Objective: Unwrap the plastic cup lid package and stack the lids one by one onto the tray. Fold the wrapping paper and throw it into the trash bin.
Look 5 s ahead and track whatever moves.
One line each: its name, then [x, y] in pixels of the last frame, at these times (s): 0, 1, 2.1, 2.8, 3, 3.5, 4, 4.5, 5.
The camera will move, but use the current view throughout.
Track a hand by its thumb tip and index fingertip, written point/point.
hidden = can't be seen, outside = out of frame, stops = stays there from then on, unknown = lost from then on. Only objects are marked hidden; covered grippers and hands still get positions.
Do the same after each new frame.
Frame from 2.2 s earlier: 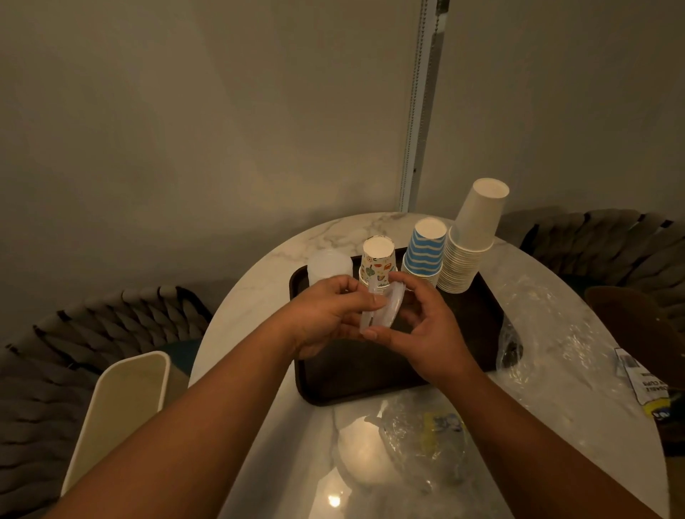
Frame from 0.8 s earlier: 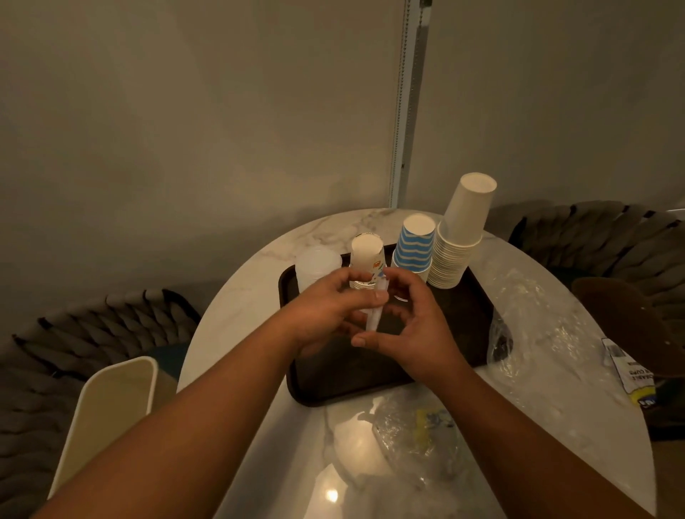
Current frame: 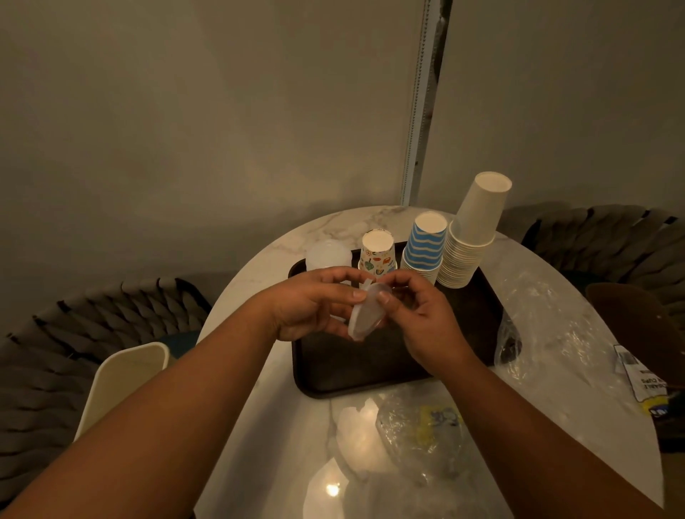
translucent plastic cup lid: [364, 311] [358, 301] [336, 254] [328, 250] [328, 250] hidden hidden hidden hidden
translucent plastic cup lid: [370, 312] [371, 304] [389, 309] [375, 305] [372, 307] [332, 244] [331, 252] stops
left hand: [367, 297]/[377, 282] [359, 289]/[369, 284] [353, 266]/[349, 235] [375, 276]/[372, 293] [377, 293]/[373, 297] [341, 264]/[344, 224] [341, 272]/[349, 234] [356, 266]/[357, 218] [459, 466]/[440, 418]
right hand: [377, 295]/[378, 282] [389, 284]/[387, 287] [404, 289]/[401, 290] [389, 284]/[386, 281] [383, 283]/[380, 279] [366, 345]/[381, 314] [362, 368]/[376, 328] [377, 353]/[386, 322] [512, 423]/[502, 396]

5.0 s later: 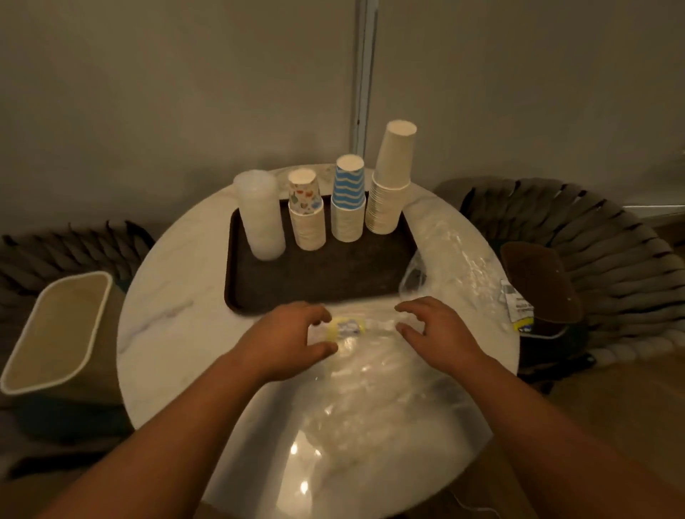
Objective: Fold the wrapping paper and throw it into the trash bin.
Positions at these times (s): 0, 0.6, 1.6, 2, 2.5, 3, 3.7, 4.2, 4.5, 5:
clear crinkled plastic wrapper: [369, 417] [405, 427] [384, 431] [390, 419] [384, 423] [390, 427] [384, 431] [443, 433] [459, 426] [446, 434]
left hand: [339, 345]/[333, 316] [391, 435]/[377, 414] [362, 424]/[361, 384] [343, 456]/[343, 445] [325, 424]/[319, 422] [385, 459]/[389, 414] [344, 449]/[339, 447] [421, 431]/[424, 402] [434, 422]/[432, 419] [421, 434]/[423, 414]
right hand: [397, 327]/[394, 309] [422, 428]/[413, 395] [406, 462]/[389, 415] [432, 440]/[425, 435] [430, 393]/[437, 394] [443, 398]/[435, 379] [383, 472]/[400, 419] [442, 406]/[437, 421] [463, 397]/[461, 399] [451, 442]/[448, 426]

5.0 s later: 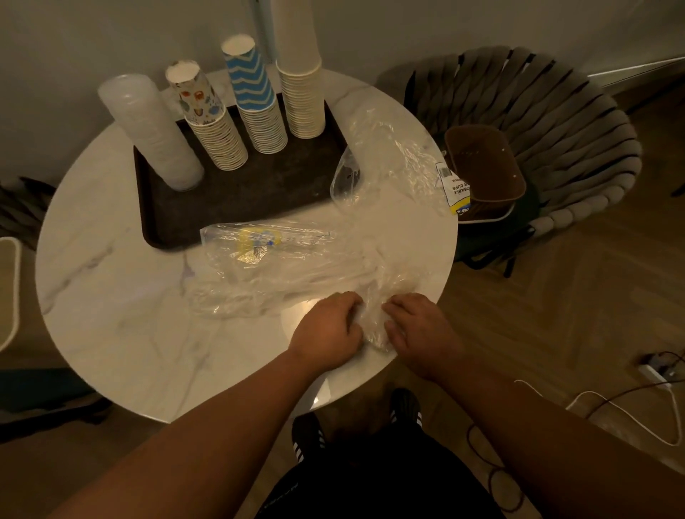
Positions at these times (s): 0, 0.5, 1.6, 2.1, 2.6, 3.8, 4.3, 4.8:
clear crinkled plastic wrapper: [374, 314] [394, 306] [404, 252] [176, 242] [48, 268] [89, 298] [72, 290] hidden
left hand: [357, 320]/[360, 304] [384, 310]/[392, 304] [403, 251]/[404, 250] [135, 212]/[172, 234] outside/[29, 249] [87, 293]/[93, 298] [53, 291]/[57, 293] outside
right hand: [385, 322]/[387, 310] [399, 313]/[397, 292] [391, 223]/[392, 220] [170, 210]/[186, 242] [49, 220]/[64, 249] [14, 243]/[27, 237] [15, 243]/[31, 233] [0, 229]/[16, 224]

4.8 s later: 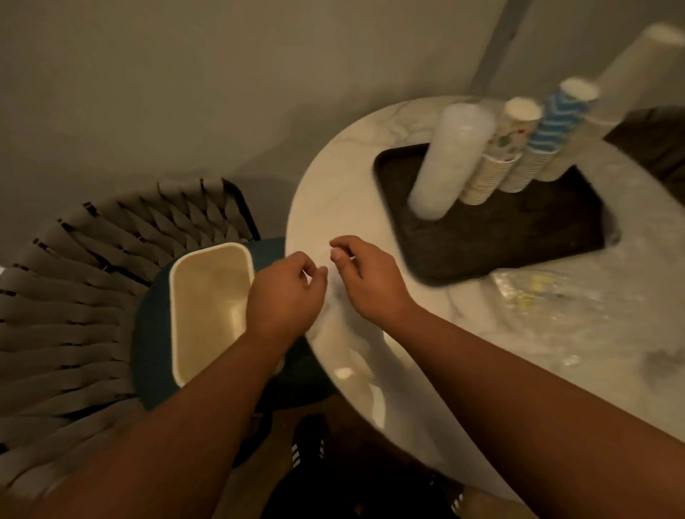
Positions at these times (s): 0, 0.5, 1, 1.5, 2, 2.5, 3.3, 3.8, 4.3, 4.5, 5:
plain clear plastic sleeve: [573, 340] [573, 340] [552, 376] [561, 373] [559, 380] [555, 379] [559, 366] [537, 371] [593, 385] [593, 391] [580, 378]
left hand: [323, 264]/[315, 278] [526, 357]/[505, 325] [523, 368]/[515, 367] [545, 365]/[524, 350] [558, 413]/[520, 358] [523, 392]/[518, 390] [576, 410]/[563, 367] [526, 394]/[504, 388] [609, 391]/[600, 362] [616, 395]/[605, 360] [609, 423]/[591, 389]
right hand: [335, 249]/[330, 242] [643, 309]/[619, 304] [624, 392]/[608, 352] [643, 385]/[623, 349] [639, 421]/[608, 358] [623, 379]/[621, 388] [612, 377]/[605, 349] [551, 410]/[567, 359] [630, 369]/[612, 383] [616, 357]/[605, 377] [632, 402]/[595, 374]

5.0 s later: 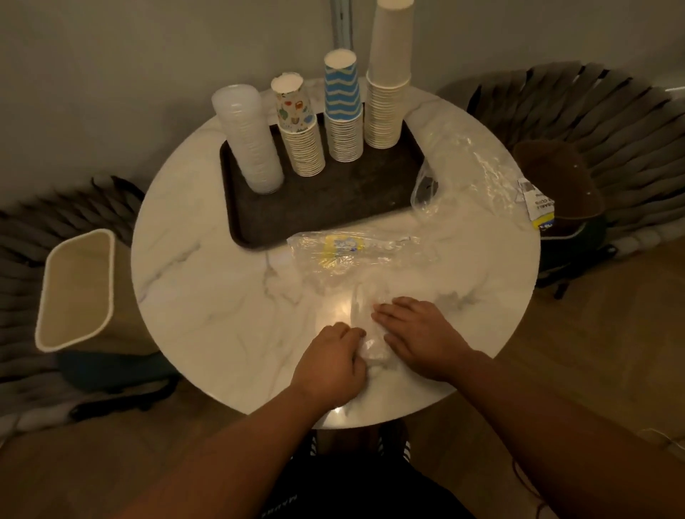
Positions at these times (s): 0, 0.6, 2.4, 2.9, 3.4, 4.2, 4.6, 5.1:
plain clear plastic sleeve: [371, 322] [365, 317] [50, 271] [109, 295] [150, 312] hidden hidden hidden
clear wrapper with yellow and blue label: [348, 249] [348, 249] [348, 249] hidden hidden [333, 245] [352, 251] [326, 301]
left hand: [361, 354]/[364, 329] [345, 304]/[350, 303] [36, 266]/[45, 275] unknown
right hand: [387, 335]/[376, 316] [366, 305]/[387, 324] [71, 237]/[86, 232] [105, 243]/[113, 238] [103, 248]/[121, 237] [297, 241]/[292, 237] [398, 264]/[393, 253] [323, 297]/[318, 267]

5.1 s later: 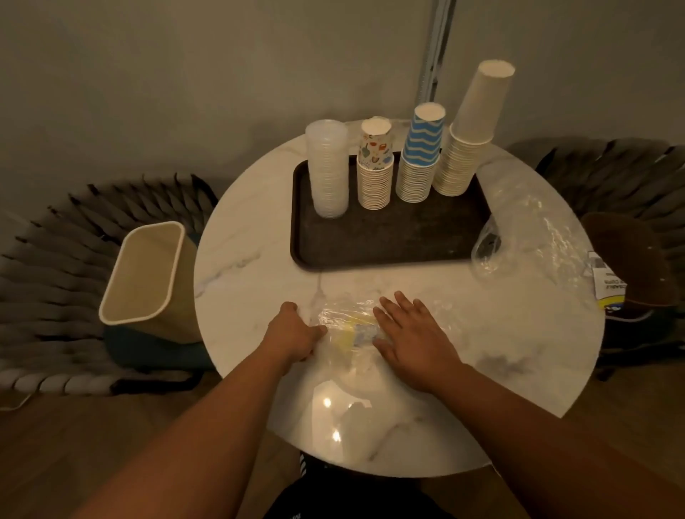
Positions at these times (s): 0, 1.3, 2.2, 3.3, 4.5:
clear wrapper with yellow and blue label: [366, 333] [368, 324] [371, 320] [385, 311] [399, 297]
left hand: [325, 322]/[297, 306] [340, 297]/[324, 283] [339, 334]/[342, 322] [365, 338]/[377, 312] [385, 349]/[395, 310]
right hand: [375, 334]/[371, 301] [392, 310]/[399, 323] [400, 341]/[400, 330] [357, 332]/[362, 301] [397, 306]/[405, 313]

